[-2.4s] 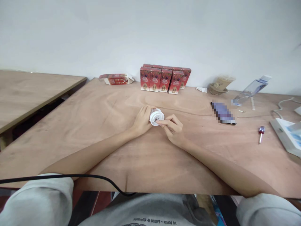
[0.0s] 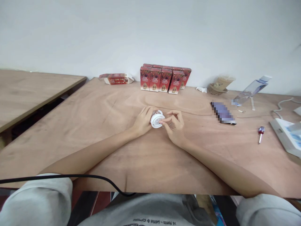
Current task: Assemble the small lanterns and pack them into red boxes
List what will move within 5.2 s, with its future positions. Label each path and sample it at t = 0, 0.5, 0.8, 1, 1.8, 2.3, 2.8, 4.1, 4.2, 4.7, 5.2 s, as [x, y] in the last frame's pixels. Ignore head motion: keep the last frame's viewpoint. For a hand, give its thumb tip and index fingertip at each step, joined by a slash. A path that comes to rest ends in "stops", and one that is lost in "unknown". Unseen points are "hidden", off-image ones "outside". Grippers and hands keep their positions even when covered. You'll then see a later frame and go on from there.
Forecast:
small white lantern: [157, 118] [156, 119] [156, 118] [156, 118] [149, 110] [150, 111] [150, 111] [156, 117] [156, 117] [157, 119] [145, 106]
left hand: [158, 120]/[158, 112] [158, 121]/[159, 113] [158, 121]/[157, 112] [157, 120]/[157, 113] [152, 113]/[148, 106] [153, 113]/[150, 106] [153, 114]/[150, 106] [158, 120]/[158, 111] [159, 120]/[158, 111] [161, 123]/[160, 113] [153, 109]/[148, 103]
right hand: [161, 120]/[162, 122] [160, 122]/[162, 120] [160, 122]/[160, 116] [161, 122]/[161, 119] [167, 122]/[162, 119] [164, 124]/[161, 121] [164, 122]/[160, 122] [161, 127]/[159, 127] [160, 127]/[158, 127] [159, 126]/[162, 125] [159, 124]/[159, 122]

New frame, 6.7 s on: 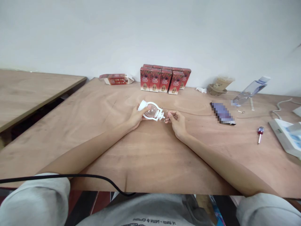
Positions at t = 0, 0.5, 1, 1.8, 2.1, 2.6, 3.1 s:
right hand: [168, 112]/[168, 114] [167, 112]/[168, 114] [168, 112]/[168, 114] [168, 113]/[169, 114] [168, 113]/[168, 114] [166, 113]/[167, 115] [172, 109]/[173, 110]

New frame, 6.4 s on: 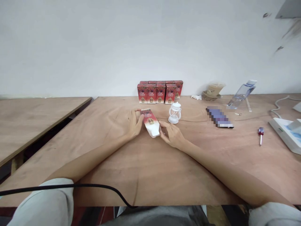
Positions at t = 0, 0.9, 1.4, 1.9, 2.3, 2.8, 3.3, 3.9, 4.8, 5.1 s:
red cardboard lantern box: [150, 121] [148, 120] [153, 120] [154, 122] [158, 120] [159, 121] [153, 118] [149, 119] stops
right hand: [161, 132]/[157, 124] [161, 131]/[157, 127] [160, 133]/[156, 134] [164, 138]/[153, 132] [158, 135]/[154, 131] [162, 131]/[159, 131] [165, 127]/[163, 121] [164, 132]/[156, 126] [158, 131]/[160, 125] [156, 132]/[160, 122]

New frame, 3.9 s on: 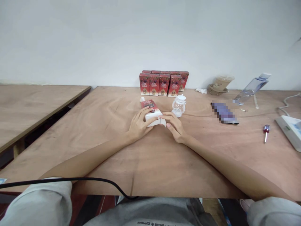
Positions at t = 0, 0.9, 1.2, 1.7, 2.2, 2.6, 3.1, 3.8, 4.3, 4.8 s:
small white lantern: [179, 106] [179, 106] [179, 106] [179, 106] [179, 106] [180, 104] [163, 89] [155, 92] [158, 99] [156, 103]
red cardboard lantern box: [152, 111] [152, 113] [153, 113] [156, 111] [157, 116] stops
left hand: [154, 124]/[158, 118] [157, 127]/[159, 117] [157, 127]/[159, 117] [158, 135]/[152, 114] [157, 123]/[149, 109] [158, 124]/[151, 111] stops
right hand: [167, 125]/[159, 119] [161, 124]/[163, 118] [158, 125]/[163, 115] [158, 129]/[160, 112] [173, 112]/[185, 101] [174, 107]/[180, 102] [165, 89]/[161, 80] [150, 101]/[155, 80] [154, 103]/[157, 90] [155, 106]/[156, 101]

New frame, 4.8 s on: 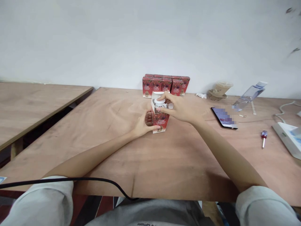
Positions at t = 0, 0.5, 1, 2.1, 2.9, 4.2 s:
small white lantern: [160, 106] [164, 109] [163, 116] hidden hidden hidden
red cardboard lantern box: [160, 120] [161, 120] [161, 124] [162, 125] [162, 124] [145, 87]
left hand: [161, 128]/[156, 112] [160, 128]/[156, 108] [160, 133]/[156, 111] [161, 134]/[154, 103] [161, 134]/[157, 110] [152, 92]/[148, 87]
right hand: [159, 109]/[159, 104] [160, 110]/[160, 110] [172, 103]/[170, 92] [161, 114]/[157, 100] [162, 131]/[156, 119] unknown

